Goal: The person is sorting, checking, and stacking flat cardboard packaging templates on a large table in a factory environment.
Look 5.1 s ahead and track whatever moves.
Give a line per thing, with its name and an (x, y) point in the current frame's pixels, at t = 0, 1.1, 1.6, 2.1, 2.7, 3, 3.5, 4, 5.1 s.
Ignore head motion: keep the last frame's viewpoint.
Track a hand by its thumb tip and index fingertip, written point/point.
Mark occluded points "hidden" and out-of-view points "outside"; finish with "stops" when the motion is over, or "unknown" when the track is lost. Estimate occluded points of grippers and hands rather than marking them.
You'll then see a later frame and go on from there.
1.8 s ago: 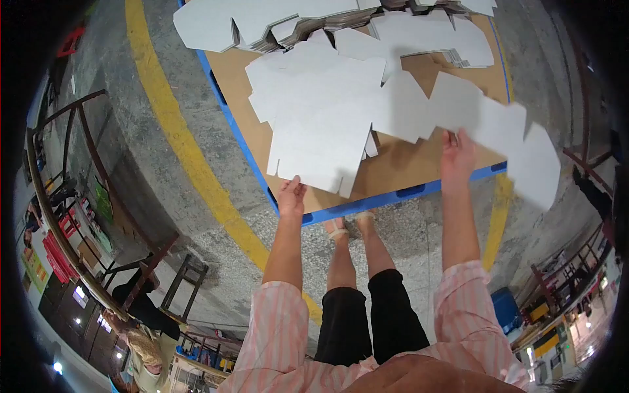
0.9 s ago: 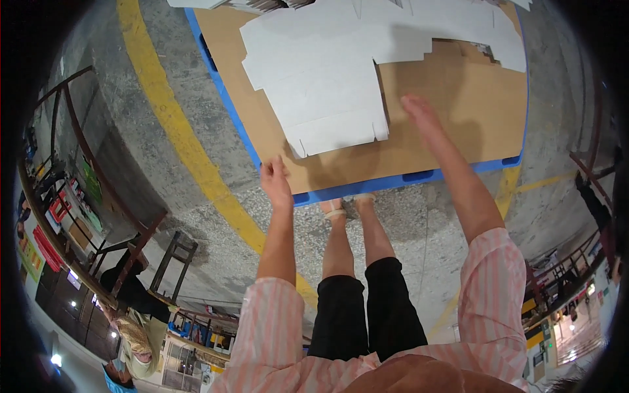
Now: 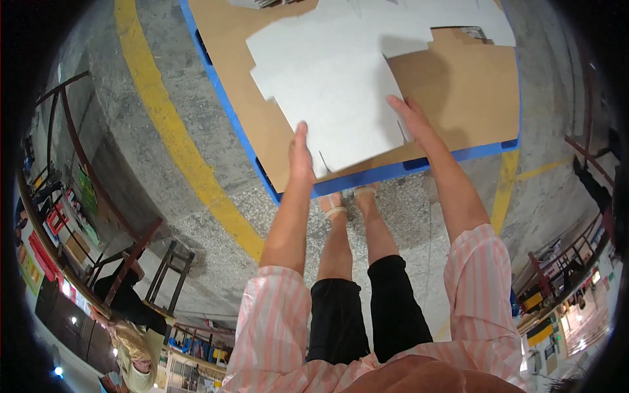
thick stack of white cardboard templates: (349, 64) (342, 179) (343, 185) (350, 207) (335, 261) (313, 324) (306, 391) outside outside
left hand: (302, 125)/(310, 126) (297, 230)/(300, 218) (295, 212)/(297, 206) (301, 251)/(310, 247) (303, 303)/(294, 290) (294, 357)/(287, 341) outside/(330, 389) outside (282, 386)/(282, 382)
right hand: (392, 98)/(395, 102) (412, 165)/(404, 159) (415, 167)/(401, 161) (407, 171)/(395, 169) (424, 202)/(405, 195) (414, 259)/(386, 247) (298, 362)/(291, 338) (239, 388)/(244, 376) outside/(237, 392)

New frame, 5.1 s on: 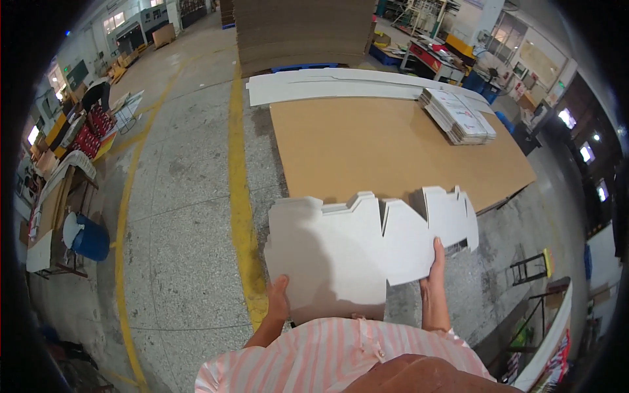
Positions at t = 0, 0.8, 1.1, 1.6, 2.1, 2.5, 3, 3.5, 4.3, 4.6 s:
thick stack of white cardboard templates: (359, 251) (355, 219) (367, 224) (396, 224) (441, 193) (447, 179) (442, 186) (457, 178) (453, 169) (489, 160)
left hand: (284, 281)/(288, 275) (327, 311)/(324, 307) (340, 304)/(339, 295) (392, 291)/(396, 282) (449, 229)/(446, 233) (479, 204)/(475, 204) (425, 162)/(415, 169) (435, 153)/(426, 158) (422, 143)/(408, 145) (460, 131)/(445, 130)
right hand: (437, 240)/(424, 235) (364, 198)/(358, 209) (385, 198)/(378, 203) (441, 245)/(426, 260) (463, 175)/(454, 182) (463, 169)/(456, 172) (456, 204)/(450, 207) (467, 197)/(459, 202) (465, 188)/(460, 197) (498, 178)/(489, 178)

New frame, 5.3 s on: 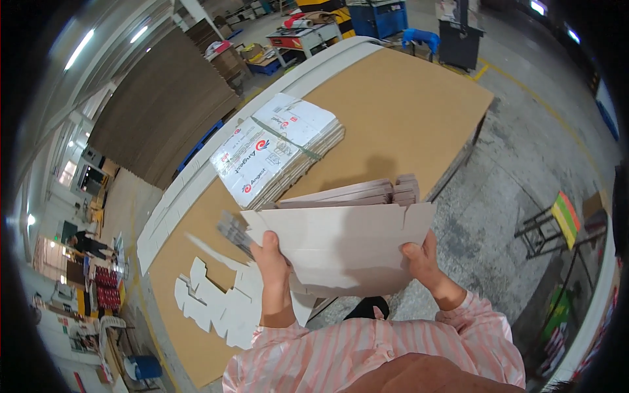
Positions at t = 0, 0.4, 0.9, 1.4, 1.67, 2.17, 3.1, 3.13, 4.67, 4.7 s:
thick stack of white cardboard templates: (334, 246) (359, 140) (398, 108) (409, 94) (413, 128) (413, 110) (395, 111) (396, 111) (406, 120) (407, 120)
left hand: (264, 231)/(268, 217) (323, 167)/(311, 164) (392, 102)/(378, 103) (423, 90)/(394, 90) (422, 119)/(389, 101) (380, 170)/(360, 157) (362, 143)/(352, 142) (363, 143)/(353, 143) (375, 136)/(373, 145) (377, 137)/(375, 146)
right hand: (405, 249)/(402, 218) (429, 154)/(421, 140) (445, 104)/(437, 105) (455, 110)/(447, 105) (459, 117)/(454, 111) (457, 94)/(448, 95) (395, 83)/(400, 87) (397, 83)/(401, 88) (379, 121)/(374, 122) (380, 122)/(375, 122)

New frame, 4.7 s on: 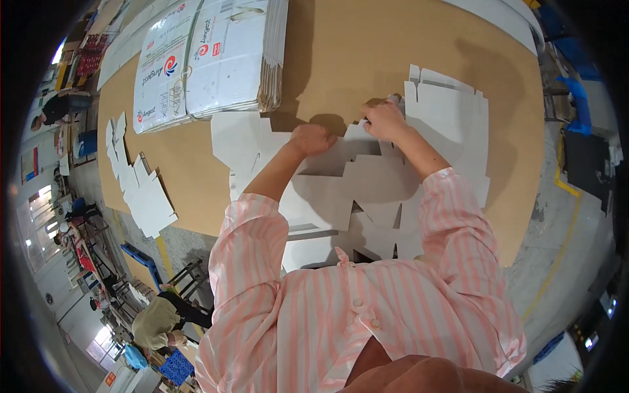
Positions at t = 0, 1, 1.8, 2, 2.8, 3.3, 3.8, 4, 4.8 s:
thick stack of white cardboard templates: (369, 184) (331, 217) (333, 242) (331, 241) (322, 240) (324, 245) (327, 258) (312, 255) (349, 181)
left hand: (335, 137)/(325, 139) (271, 260)/(290, 241) (276, 265)/(292, 250) (272, 265)/(289, 246) (290, 266)/(295, 256) (287, 263)/(296, 250) (283, 288)/(296, 274) (269, 273)/(282, 258) (293, 197)/(307, 189)
right hand: (369, 123)/(366, 113) (323, 200)/(323, 184) (322, 227)/(312, 218) (320, 260)/(308, 250) (306, 189)/(320, 182) (304, 218)/(309, 199) (310, 250)/(307, 230) (307, 232)/(302, 211) (339, 160)/(337, 147)

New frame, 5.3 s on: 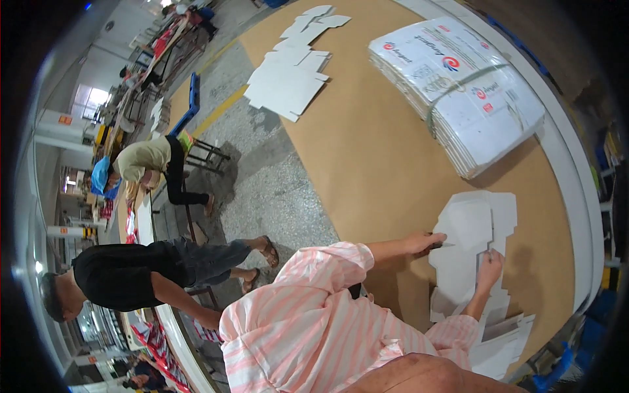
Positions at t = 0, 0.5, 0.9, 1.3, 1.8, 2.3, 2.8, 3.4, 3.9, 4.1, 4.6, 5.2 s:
thin stack of white cardboard templates: (290, 67) (290, 67) (290, 67) (290, 67) (290, 67) (290, 67) (290, 67) (296, 71) (283, 30) (276, 30) (280, 41) (285, 47)
single white cardboard template: hidden (291, 77) (291, 77) (289, 73) (266, 29) (274, 50) (287, 64) hidden hidden hidden hidden hidden
left hand: (443, 235)/(437, 248) (305, 194)/(309, 201) (237, 189)/(243, 190) (233, 172)/(239, 173) (251, 79)/(257, 82) (262, 24)/(278, 26) (283, 28)/(285, 21) (325, 69)/(326, 71) (299, 22)/(301, 27) (274, 21)/(283, 22) (275, 25)/(289, 22) (293, 30)/(303, 29)
right hand: (486, 255)/(493, 249) (380, 200)/(379, 199) (282, 110)/(285, 120) (284, 99)/(284, 102) (270, 42)/(276, 39) (275, 90)/(281, 90) (275, 103)/(281, 110) (294, 102)/(298, 106) (274, 53)/(283, 55) (270, 66)/(285, 69) (287, 74)/(298, 78) (274, 81)/(293, 87)

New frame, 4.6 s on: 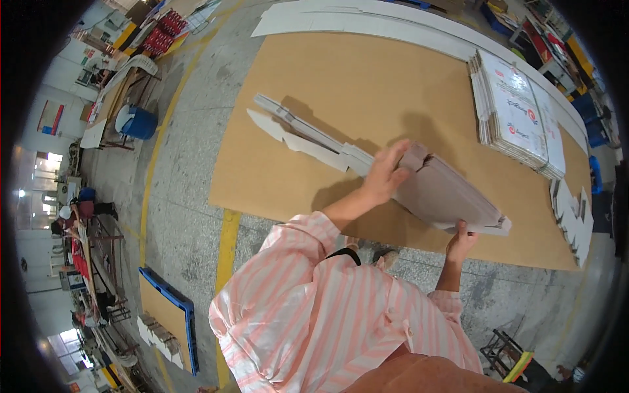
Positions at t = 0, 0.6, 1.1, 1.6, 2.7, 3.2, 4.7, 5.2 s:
thin stack of white cardboard templates: (398, 182) (389, 183) (394, 175) (404, 171) (326, 197) (317, 208) (308, 203) (338, 200)
left hand: (398, 163)/(396, 143) (358, 148)/(359, 137) (328, 156)/(323, 142) (338, 147)/(330, 137) (276, 194)/(269, 185) (281, 207)/(277, 202) (210, 191)/(210, 187) (284, 215)/(274, 197)
right hand: (463, 220)/(467, 214) (461, 239)/(471, 226) (468, 223)/(470, 217) (476, 222)/(473, 212) (449, 209)/(451, 199) (405, 184)/(424, 179) (352, 210)/(365, 192) (356, 211)/(370, 193)

